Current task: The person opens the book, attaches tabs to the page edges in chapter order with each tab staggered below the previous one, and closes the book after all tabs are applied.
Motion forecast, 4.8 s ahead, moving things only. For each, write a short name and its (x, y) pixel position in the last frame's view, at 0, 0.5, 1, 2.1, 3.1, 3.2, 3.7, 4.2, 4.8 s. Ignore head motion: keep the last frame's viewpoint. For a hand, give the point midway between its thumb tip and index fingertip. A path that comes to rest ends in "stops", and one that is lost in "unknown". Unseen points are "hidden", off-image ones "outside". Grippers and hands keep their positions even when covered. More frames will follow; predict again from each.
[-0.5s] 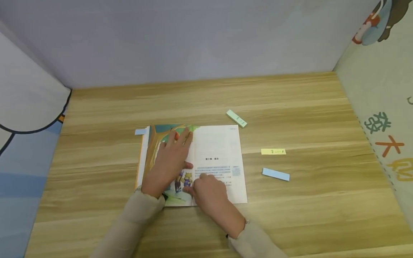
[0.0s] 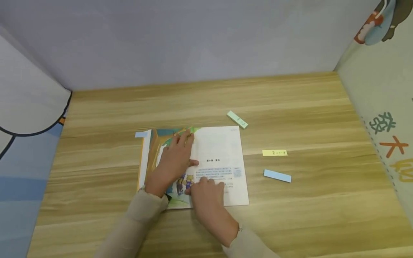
green sticky tab pad: (237, 120) (237, 120) (237, 120) (239, 120) (235, 127) (232, 134) (220, 157) (218, 164) (217, 165)
left hand: (195, 146) (194, 143) (195, 144) (195, 143) (197, 144) (197, 144) (202, 154) (205, 163) (205, 163)
right hand: (191, 189) (191, 184) (192, 183) (241, 126) (237, 131) (234, 137) (224, 156) (222, 161) (220, 163)

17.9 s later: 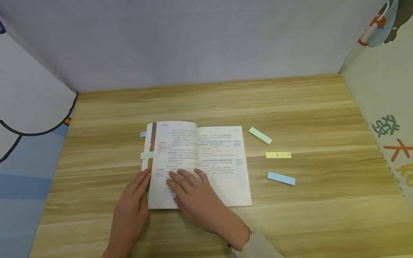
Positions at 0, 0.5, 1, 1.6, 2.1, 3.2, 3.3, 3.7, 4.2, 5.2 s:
left hand: (149, 178) (160, 190) (187, 182) (201, 192) (200, 191) (198, 190) (193, 187) (172, 183) (166, 187) (161, 190)
right hand: (171, 186) (177, 180) (231, 175) (243, 178) (241, 176) (208, 174) (206, 175) (195, 177) (174, 182) (163, 182)

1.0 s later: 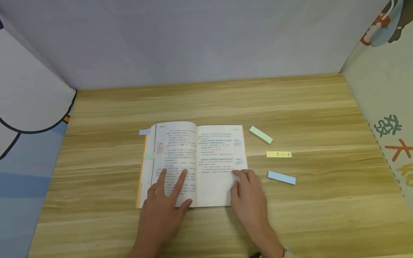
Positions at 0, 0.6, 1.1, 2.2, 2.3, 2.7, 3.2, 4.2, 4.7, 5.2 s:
illustrated book: (196, 166) (196, 166) (195, 166) (195, 166) (195, 166) (196, 165) (197, 164) (199, 161) (201, 159) (204, 159)
left hand: (187, 182) (201, 191) (199, 191) (198, 189) (193, 186) (172, 182) (166, 187) (161, 189) stops
right hand: (230, 174) (243, 178) (241, 176) (207, 174) (206, 175) (195, 177) (174, 181) (163, 181) (178, 166) (192, 164)

